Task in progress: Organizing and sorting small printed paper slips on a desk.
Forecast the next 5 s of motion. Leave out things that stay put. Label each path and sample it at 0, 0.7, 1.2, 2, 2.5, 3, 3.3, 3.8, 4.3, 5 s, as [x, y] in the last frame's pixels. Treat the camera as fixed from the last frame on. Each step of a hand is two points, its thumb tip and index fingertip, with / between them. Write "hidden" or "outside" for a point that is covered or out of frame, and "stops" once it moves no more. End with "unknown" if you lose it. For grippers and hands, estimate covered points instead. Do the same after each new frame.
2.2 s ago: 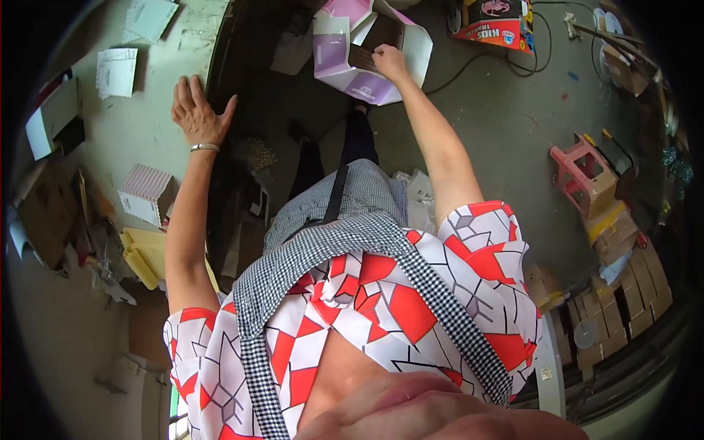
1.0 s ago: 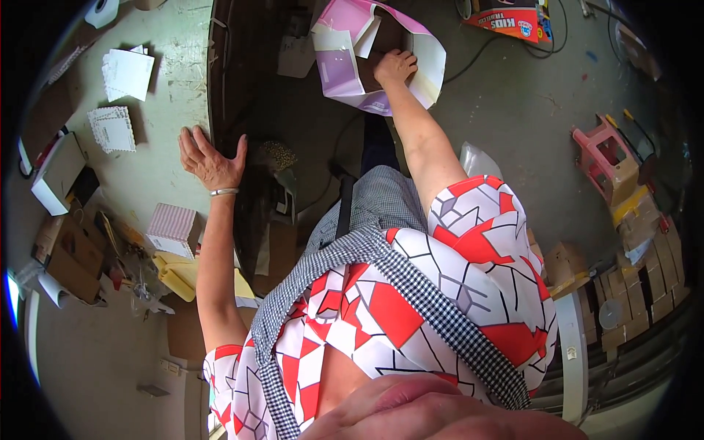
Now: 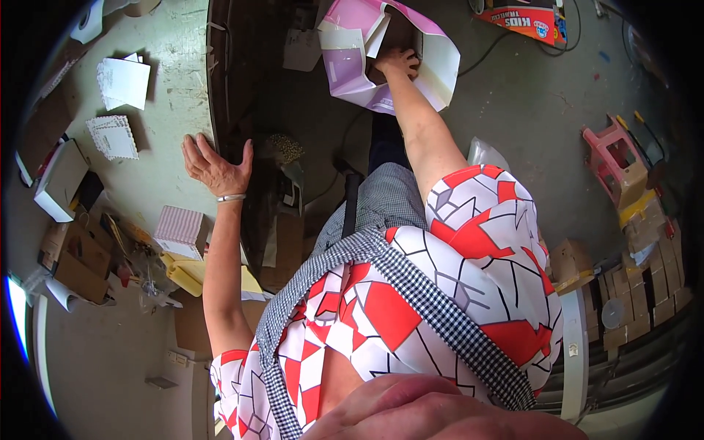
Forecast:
stack of striped-edge Christmas cards: hidden hidden hidden [399, 37] [363, 34] [225, 106] [215, 102] [216, 104] [223, 107] [224, 132]
right hand: [375, 59]/[398, 49] [387, 48]/[422, 39] [387, 56]/[419, 52] [388, 36]/[426, 19] [377, 31]/outside [260, 137]/[180, 95] [260, 105]/[166, 90] [262, 104]/[196, 79] [264, 101]/[205, 86] [226, 146]/[214, 151]

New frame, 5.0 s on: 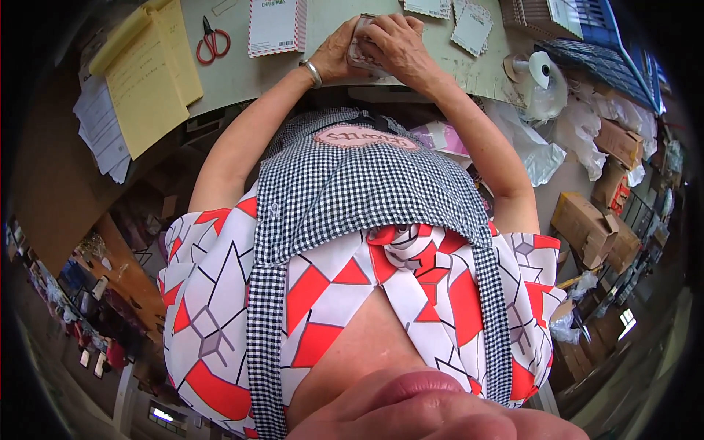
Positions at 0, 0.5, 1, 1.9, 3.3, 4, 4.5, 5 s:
left hand: [369, 73]/[367, 20] [369, 73]/[364, 17] [362, 70]/[352, 16] [364, 75]/[357, 20] [374, 76]/[381, 37] [360, 73]/[358, 26] [362, 78]/[355, 28] [361, 83]/[359, 37]
right hand: [367, 48]/[363, 36] [367, 53]/[358, 41] [385, 22]/[387, 19] [391, 29]/[392, 33] [390, 62]/[392, 51] [350, 52]/[352, 42] [350, 90]/[352, 80] [347, 65]/[349, 58]

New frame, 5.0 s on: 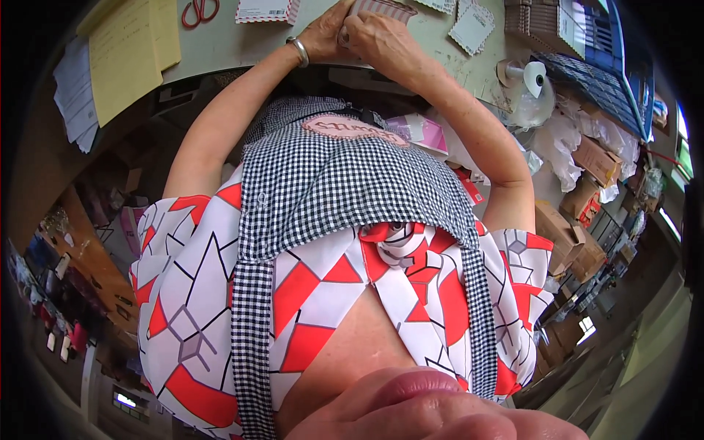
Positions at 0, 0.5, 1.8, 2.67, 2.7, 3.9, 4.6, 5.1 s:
stack of striped-edge Christmas cards: [380, 15] [370, 25] [401, 38] [389, 11] [385, 12] [435, 34] [456, 68] [404, 73]
left hand: [361, 58]/[372, 13] [370, 60]/[380, 6] [376, 55]/[410, 10] [393, 40]/outside [386, 38]/outside [376, 5]/[374, 1] [324, 120]/[341, 114] [384, 41]/[383, 31]
right hand: [353, 39]/[357, 32] [375, 79]/[381, 72] [399, 66]/[438, 30] [395, 36]/outside [386, 35]/outside [464, 43]/[454, 30] [486, 88]/[473, 66] [430, 62]/[416, 58]

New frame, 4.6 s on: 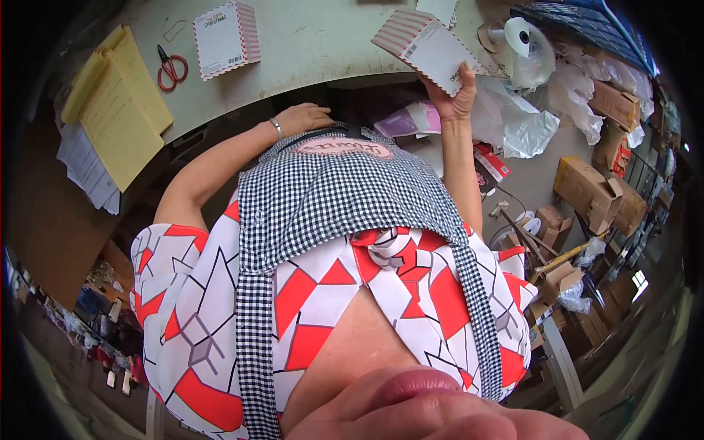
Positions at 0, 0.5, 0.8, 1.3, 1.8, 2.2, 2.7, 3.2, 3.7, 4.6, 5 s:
stack of striped-edge Christmas cards: [429, 51] [375, 72] [359, 72] [333, 28] outside outside outside outside outside [401, 32] [388, 37]
left hand: [321, 131]/[335, 121] [343, 48]/[346, 34] [350, 75]/[353, 54] [330, 36]/[320, 25] [302, 40]/[286, 12] [197, 0]/outside outside outside outside [394, 46]/[379, 13] [411, 32]/[358, 14]
right hand: [465, 64]/[448, 42] [395, 55]/[384, 53] [369, 41]/[359, 49] [340, 26]/[331, 27] outside outside outside outside outside [386, 51]/[395, 24] [339, 51]/[336, 22]

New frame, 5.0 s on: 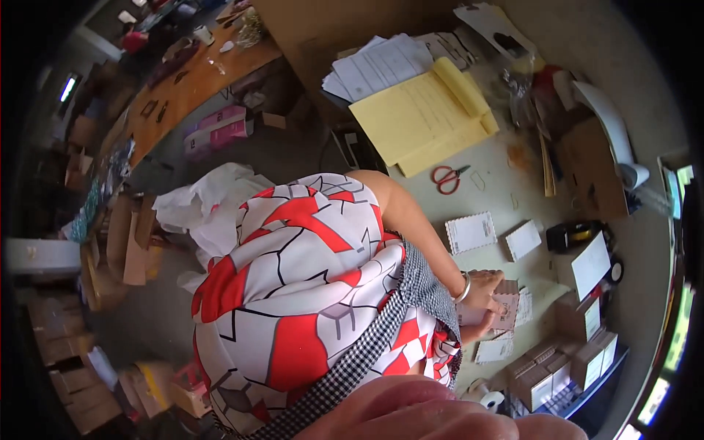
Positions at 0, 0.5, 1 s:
stack of striped-edge Christmas cards: [491, 304] [501, 287] [490, 286]
left hand: [497, 313]/[495, 284] [509, 293]/[498, 255] [461, 229]/[458, 213]
right hand: [483, 285]/[491, 276] [505, 284]/[503, 278] [481, 285]/[500, 292]

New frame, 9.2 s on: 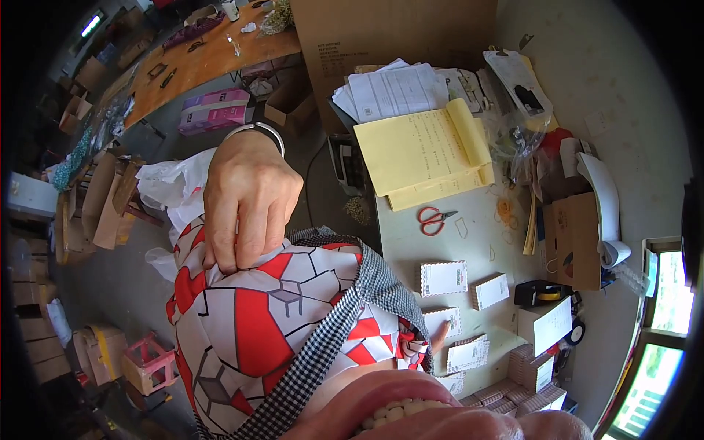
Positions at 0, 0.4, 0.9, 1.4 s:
stack of striped-edge Christmas cards: hidden [433, 327] [431, 318] [435, 305]
left hand: [217, 271]/[239, 271] [218, 261]/[239, 263] [449, 227]/[449, 223] [450, 275]/[441, 270]

